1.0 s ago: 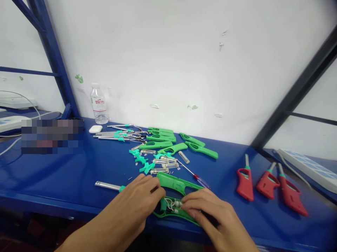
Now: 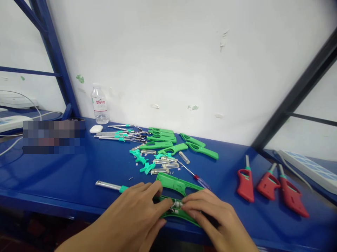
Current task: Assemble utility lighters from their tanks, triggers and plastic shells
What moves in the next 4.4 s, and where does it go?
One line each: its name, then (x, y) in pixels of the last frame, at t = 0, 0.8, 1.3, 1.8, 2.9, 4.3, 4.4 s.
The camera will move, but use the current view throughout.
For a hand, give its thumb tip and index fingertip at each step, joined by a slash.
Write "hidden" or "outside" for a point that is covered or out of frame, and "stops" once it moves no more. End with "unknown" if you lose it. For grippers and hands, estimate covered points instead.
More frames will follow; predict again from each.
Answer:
left hand: (157, 216)/(170, 213) (150, 214)/(173, 212) (144, 208)/(174, 199) (137, 189)/(149, 199) (142, 198)/(159, 207) (158, 212)/(163, 209) (160, 212)/(164, 208)

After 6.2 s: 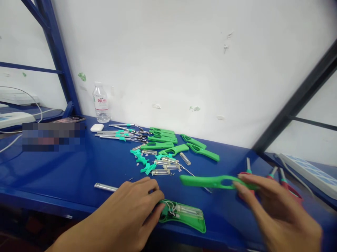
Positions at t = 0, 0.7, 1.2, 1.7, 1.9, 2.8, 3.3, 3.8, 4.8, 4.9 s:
green utility lighter body with metal nozzle: (172, 211) (169, 211) (168, 214) (168, 214) (168, 214) (166, 215) (166, 215) (165, 216) (178, 185) (181, 184)
green plastic shell half: (217, 183) (214, 195) (169, 194) (179, 187) (180, 196) (175, 209) (173, 210) (173, 210) (187, 184) (189, 183)
left hand: (160, 204)/(161, 215) (160, 198)/(166, 197) (168, 202)/(169, 177) (151, 162)/(154, 154) (150, 177)/(155, 175) (142, 196)/(150, 200) (143, 197)/(150, 204) (141, 195)/(146, 204) (145, 178)/(153, 168) (142, 172)/(150, 166)
right hand: (238, 188)/(239, 179) (215, 177)/(215, 152) (175, 192)/(170, 156) (178, 210)/(175, 184) (185, 215)/(180, 194) (187, 227)/(175, 207) (183, 224)/(174, 206) (182, 222)/(177, 206) (188, 189)/(184, 189) (192, 186)/(187, 185)

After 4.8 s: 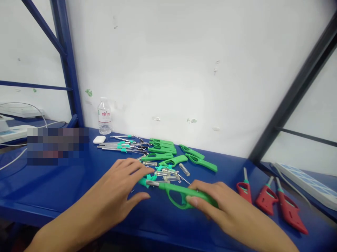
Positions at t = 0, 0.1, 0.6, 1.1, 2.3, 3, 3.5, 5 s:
green utility lighter body with metal nozzle: (179, 195) (182, 194) (177, 196) (173, 194) (161, 182) (160, 192) (159, 205) (162, 191)
green plastic shell half: (187, 194) (189, 194) (186, 196) (182, 193) (169, 180) (167, 193) (164, 205) (167, 190)
left hand: (148, 189)/(155, 179) (145, 183)/(152, 177) (155, 189)/(162, 187) (151, 186)/(164, 181) (146, 179)/(150, 185) (146, 199)/(158, 181) (147, 205)/(155, 210) (163, 199)/(168, 183)
right hand: (188, 199)/(185, 200) (192, 196)/(187, 196) (188, 196)/(188, 206) (183, 191)/(179, 195) (170, 187)/(166, 180) (184, 168)/(181, 178) (178, 186)/(175, 187) (173, 172)/(194, 192)

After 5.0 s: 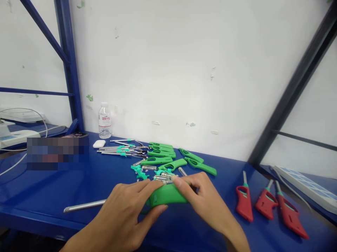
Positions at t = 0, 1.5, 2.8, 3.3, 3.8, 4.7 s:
green utility lighter body with metal nozzle: (161, 195) (154, 197) (153, 204) (157, 197) (156, 198) (156, 195)
green plastic shell half: (166, 195) (159, 197) (158, 204) (160, 196) (160, 198) (161, 195)
left hand: (162, 204)/(166, 187) (147, 202)/(150, 206) (152, 208)/(150, 212) (145, 200)/(160, 192) (148, 200)/(161, 194) (150, 200)/(161, 193)
right hand: (172, 176)/(193, 196) (176, 181)/(176, 188) (180, 190)/(178, 196) (174, 180)/(167, 176) (171, 185)/(164, 184) (171, 185)/(167, 184)

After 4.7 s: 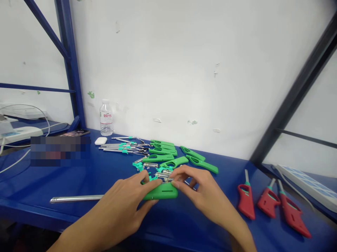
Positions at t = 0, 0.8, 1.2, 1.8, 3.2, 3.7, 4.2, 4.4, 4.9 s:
green utility lighter body with metal nozzle: (158, 192) (159, 194) (159, 199) (157, 211) (156, 213) (157, 213) (172, 215) (172, 214) (176, 214)
green plastic shell half: (163, 192) (163, 194) (164, 199) (161, 211) (161, 213) (162, 213) (175, 215) (176, 215) (179, 214)
small screwdriver with red and purple handle: hidden hidden (196, 189) (196, 178) (185, 185) (185, 186) (191, 184) (192, 187) (198, 192)
left hand: (151, 197)/(163, 190) (151, 200)/(164, 193) (152, 203)/(164, 195) (154, 218)/(164, 202) (159, 221)/(164, 203) (160, 220)/(166, 203) (170, 223)/(173, 207) (170, 223)/(173, 206) (171, 222)/(174, 204)
right hand: (173, 182)/(169, 181) (178, 179)/(175, 182) (200, 191)/(202, 195) (198, 180)/(198, 182) (179, 174)/(179, 174) (184, 175)/(176, 168) (180, 177)/(184, 189) (187, 172)/(188, 189) (196, 169)/(196, 189)

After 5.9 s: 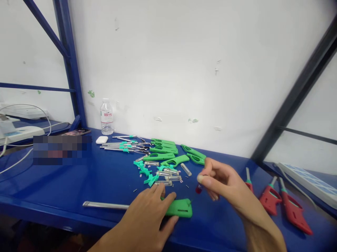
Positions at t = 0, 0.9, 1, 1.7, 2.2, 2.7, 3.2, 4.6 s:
right hand: (195, 175)/(203, 182) (192, 185)/(205, 184) (194, 182)/(200, 184) (198, 180)/(195, 186) (194, 187)/(207, 186) (200, 174)/(199, 186) (203, 177)/(194, 191) (196, 182)/(197, 189)

